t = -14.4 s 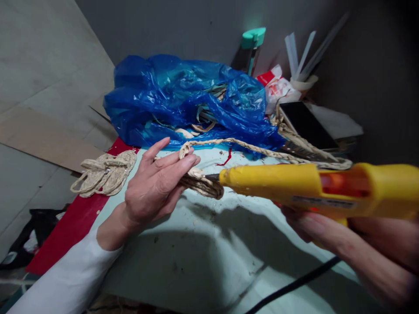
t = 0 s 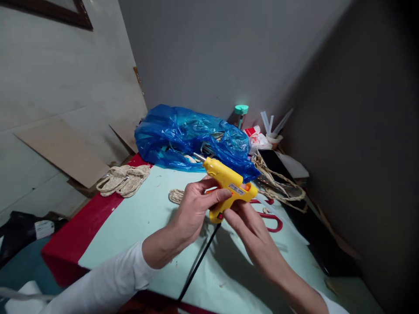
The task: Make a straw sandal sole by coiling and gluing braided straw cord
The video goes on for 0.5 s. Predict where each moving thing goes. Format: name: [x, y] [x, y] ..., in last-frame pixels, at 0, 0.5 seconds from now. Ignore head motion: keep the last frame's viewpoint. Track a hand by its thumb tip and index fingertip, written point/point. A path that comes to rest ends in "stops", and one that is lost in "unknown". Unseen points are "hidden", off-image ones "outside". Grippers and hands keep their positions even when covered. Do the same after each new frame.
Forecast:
coiled braided straw sole: [177, 196] [192, 200]
yellow hot glue gun: [229, 183] [274, 166]
long translucent glue stick: [263, 194] [329, 181]
left hand: [235, 189]/[236, 187] [195, 195]/[192, 176]
right hand: [224, 208]/[219, 205] [271, 176]/[257, 177]

